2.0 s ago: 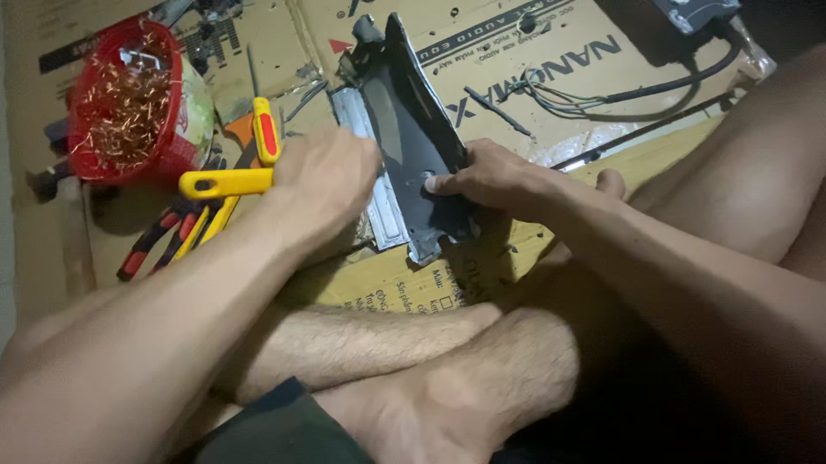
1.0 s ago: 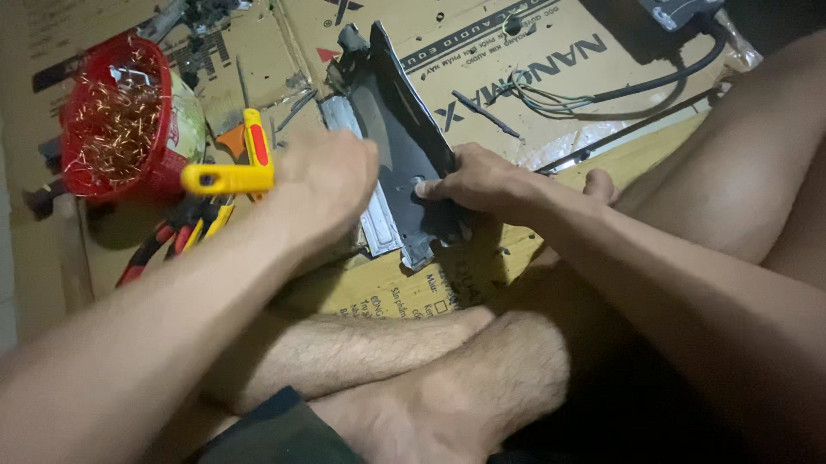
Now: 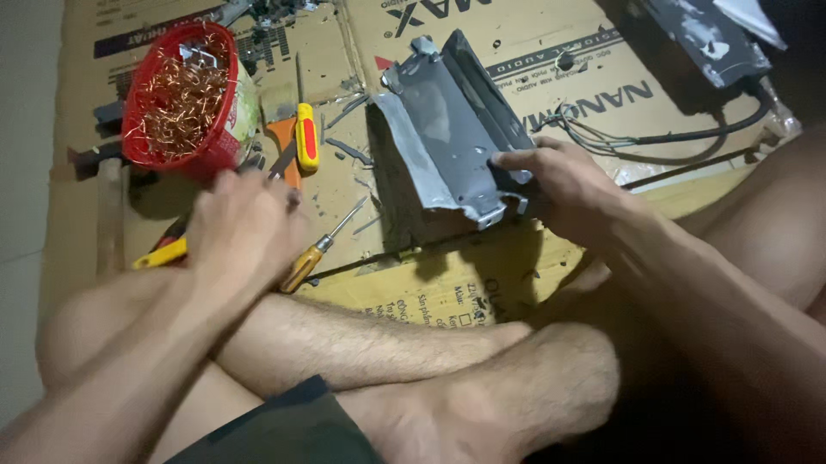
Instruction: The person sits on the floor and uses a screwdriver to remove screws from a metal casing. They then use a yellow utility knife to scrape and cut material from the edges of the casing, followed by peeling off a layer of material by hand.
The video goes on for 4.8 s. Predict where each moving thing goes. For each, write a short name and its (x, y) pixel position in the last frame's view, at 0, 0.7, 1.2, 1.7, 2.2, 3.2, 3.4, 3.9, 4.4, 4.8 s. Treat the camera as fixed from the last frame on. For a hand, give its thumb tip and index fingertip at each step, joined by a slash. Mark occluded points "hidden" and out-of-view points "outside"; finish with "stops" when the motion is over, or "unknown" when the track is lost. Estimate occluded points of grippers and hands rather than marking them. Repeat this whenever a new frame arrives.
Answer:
dark gray metal casing: (449, 135) (478, 116) (471, 117) (472, 120) (492, 117) (510, 121) (509, 127) (507, 128) (511, 131) (513, 125)
yellow-handled knife: (185, 247) (200, 239) hidden hidden hidden (247, 212) stops
orange-handled paintbrush: (283, 137) (283, 137) (283, 137) (283, 137) (278, 151) (469, 160) (442, 154) (466, 177) (476, 137) (499, 141)
left hand: (295, 217)/(282, 207) (287, 178)/(281, 160) (271, 185)/(270, 192) (278, 185)/(271, 194) (280, 181)/(260, 184) (474, 155)/(428, 182) (431, 147)/(376, 189) (478, 177)/(435, 181) (437, 110)/(444, 127) (510, 119)/(511, 136)
right hand: (493, 157)/(507, 156) (548, 136)/(549, 145) (549, 122)/(540, 134) (530, 149)/(545, 144) (580, 116)/(590, 111) (598, 108)/(602, 132) (595, 108)/(593, 127) (593, 111)/(595, 135) (588, 120)/(586, 137) (582, 120)/(579, 137)

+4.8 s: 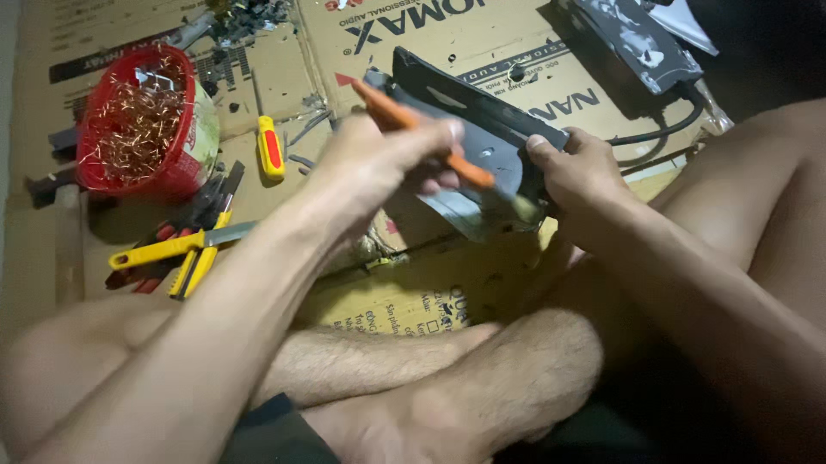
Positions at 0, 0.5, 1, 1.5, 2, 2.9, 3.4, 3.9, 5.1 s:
dark gray metal casing: (471, 139) (467, 141) (455, 146) (483, 143) (452, 143) (449, 149) (451, 149) (433, 130) (407, 147)
orange-handled paintbrush: (452, 157) (436, 155) (358, 115) (454, 142) (424, 170) (354, 135) (305, 110) (260, 177) (208, 148)
left hand: (458, 137)/(461, 152) (443, 129)/(440, 137) (362, 91)/(362, 97) (473, 107)/(454, 141) (440, 148)/(427, 164) (353, 111)/(349, 132) (298, 94)/(294, 93) (287, 176)/(267, 174) (172, 217)/(173, 209)
right hand: (533, 133)/(533, 149) (535, 133)/(535, 149) (532, 134)/(538, 161) (527, 131)/(540, 135) (524, 127)/(558, 110) (522, 138)/(534, 163) (526, 142)/(529, 165) (505, 143)/(514, 147) (453, 189)/(475, 186)

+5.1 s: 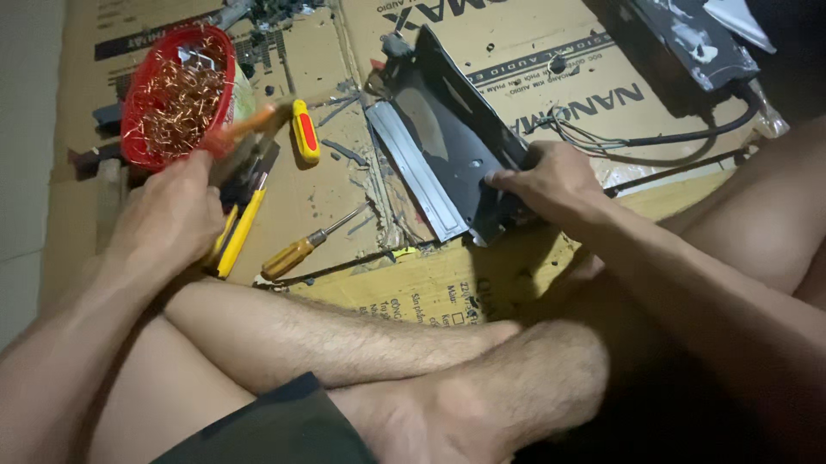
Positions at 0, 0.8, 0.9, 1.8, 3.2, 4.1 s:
dark gray metal casing: (441, 134) (434, 138) (434, 139) (432, 139) (430, 143) (428, 147)
yellow-handled knife: hidden (309, 235) (318, 242) (338, 238) (311, 258) (294, 270)
orange-handled paintbrush: (245, 126) (291, 163) stops
left hand: (209, 193)/(209, 185) (412, 213)/(403, 226) (421, 224)/(408, 235) (410, 224)/(406, 238) (410, 219)/(386, 238) (403, 249)/(375, 263)
right hand: (487, 179)/(509, 177) (467, 201)/(496, 172) (468, 195)/(495, 167) (467, 195)/(488, 160) (461, 191)/(494, 165) (465, 195)/(489, 171)

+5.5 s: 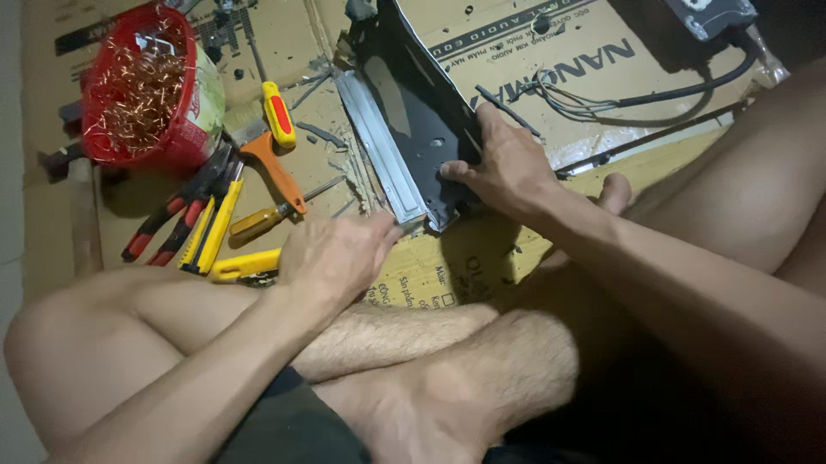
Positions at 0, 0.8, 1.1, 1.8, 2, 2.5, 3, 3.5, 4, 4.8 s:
dark gray metal casing: (403, 119) (406, 109) (403, 109) (410, 114) (410, 106) (425, 98) (424, 88) (428, 97) stops
yellow-handled knife: (279, 259) (271, 173) (270, 144) (253, 90) (264, 101) (262, 210) (210, 173) (237, 139) (217, 70) (198, 94)
left hand: (391, 227)/(376, 241) (363, 150)/(347, 180) (349, 138)/(343, 154) (317, 96)/(307, 106) (325, 102)/(326, 120) (362, 186)/(352, 207) (319, 122)/(317, 142) (326, 111)/(327, 125) (308, 106)/(289, 121) (292, 106)/(314, 102)
right hand: (446, 168)/(469, 140) (447, 171)/(461, 140) (446, 169)/(459, 136) (441, 169)/(465, 139) (447, 170)/(465, 140) (501, 141)/(510, 112) (444, 212)/(417, 168) (465, 203)/(421, 174) (482, 212)/(415, 172) (497, 207)/(421, 177)

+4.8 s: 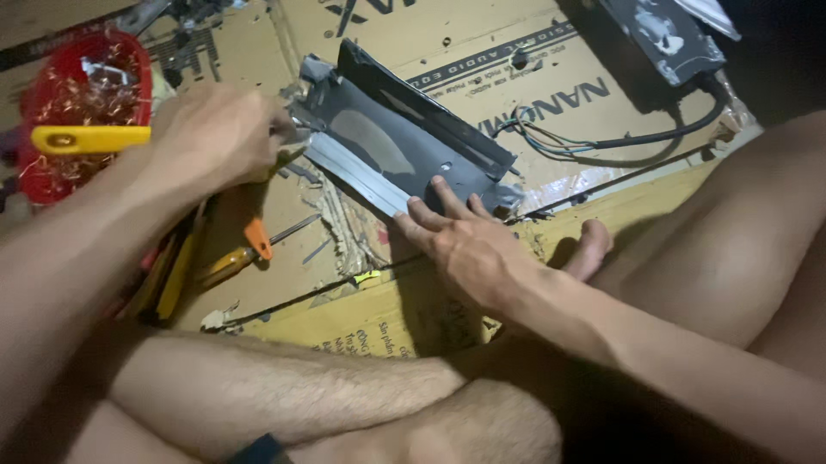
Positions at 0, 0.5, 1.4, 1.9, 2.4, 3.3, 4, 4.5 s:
yellow-handled knife: (150, 137) (188, 230) (174, 180) (178, 151) (170, 165) (171, 119) (184, 112) (159, 149)
left hand: (259, 146)/(282, 139) (291, 180)/(296, 197) (300, 163)/(273, 179) (277, 157)/(264, 174) (289, 161)/(281, 180) (265, 146)/(251, 158) (273, 159)/(267, 178) (276, 157)/(258, 172)
right hand: (476, 246)/(398, 214) (390, 217)/(375, 190) (378, 209)/(348, 180) (388, 215)/(350, 182) (368, 203)/(348, 177) (369, 201)/(357, 183) (374, 203)/(351, 180) (375, 202)/(349, 176)

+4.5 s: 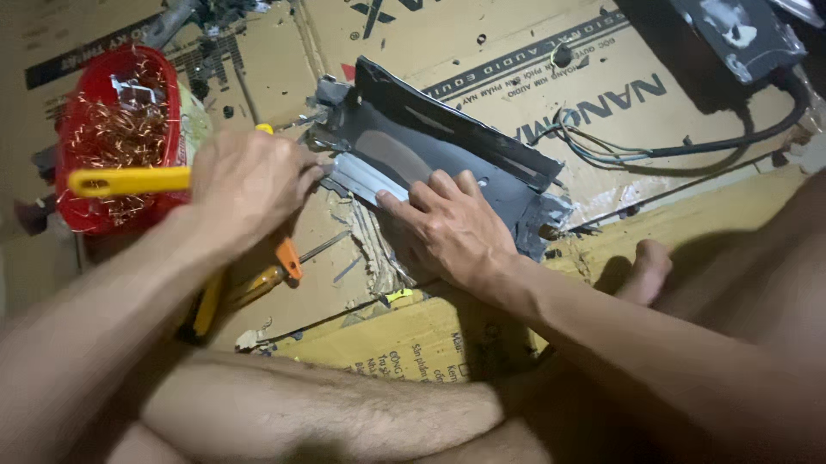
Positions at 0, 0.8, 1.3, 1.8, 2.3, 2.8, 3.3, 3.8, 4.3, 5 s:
dark gray metal casing: (431, 155) (431, 154) (434, 159) (431, 186) (418, 204) (467, 155) (433, 193) (434, 195) (415, 213) (413, 209)
yellow-handled knife: (191, 178) (217, 208) (250, 200) (196, 337) (235, 291) stops
amber-handled screwdriver: (281, 269) (281, 269) (281, 269) (281, 269) (281, 269) (281, 269) (294, 295) (380, 332) (398, 306) (389, 304)
left hand: (306, 176)/(288, 192) (325, 163)/(316, 182) (330, 174)/(323, 185) (298, 252)/(301, 241) (314, 322)/(309, 289) (320, 324)/(317, 324) (289, 318)/(273, 297) (371, 344)/(365, 313) (388, 337)/(394, 293) (392, 338)/(390, 295)
right hand: (407, 222)/(381, 195) (419, 232)/(396, 195) (434, 235)/(408, 211) (498, 195)/(508, 165) (485, 222)/(496, 224) (506, 204)/(512, 204) (482, 208)/(503, 191) (447, 220)/(469, 202) (424, 273)/(459, 227) (421, 255)/(470, 213)

